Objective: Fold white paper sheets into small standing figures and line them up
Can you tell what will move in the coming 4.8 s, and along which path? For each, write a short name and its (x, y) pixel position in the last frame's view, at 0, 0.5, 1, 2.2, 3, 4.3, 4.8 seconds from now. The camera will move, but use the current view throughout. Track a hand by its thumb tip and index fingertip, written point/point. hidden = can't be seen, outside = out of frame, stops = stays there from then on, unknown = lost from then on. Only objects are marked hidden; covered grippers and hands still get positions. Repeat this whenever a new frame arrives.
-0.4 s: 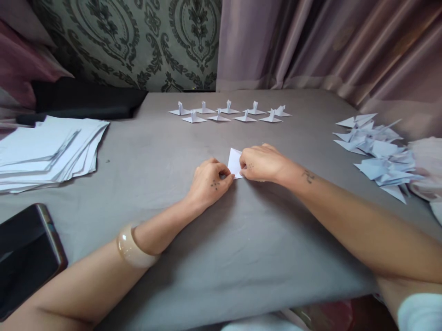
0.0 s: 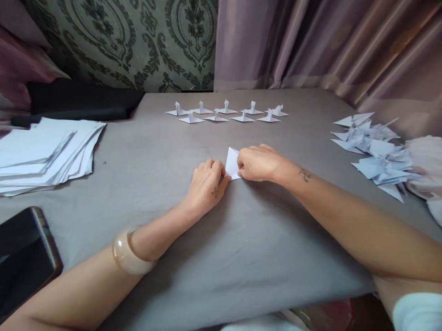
left hand: (227, 177)/(225, 177) (217, 171)/(225, 171) (228, 186)/(237, 189) (234, 190)/(243, 179) (229, 177)/(225, 180) (222, 179)/(221, 180) (215, 176)/(219, 176)
right hand: (243, 171)/(244, 175) (245, 171)/(243, 174) (244, 169)/(241, 169) (255, 188)/(242, 180) (249, 189)/(238, 183) (238, 197)/(230, 184) (236, 199)/(226, 185)

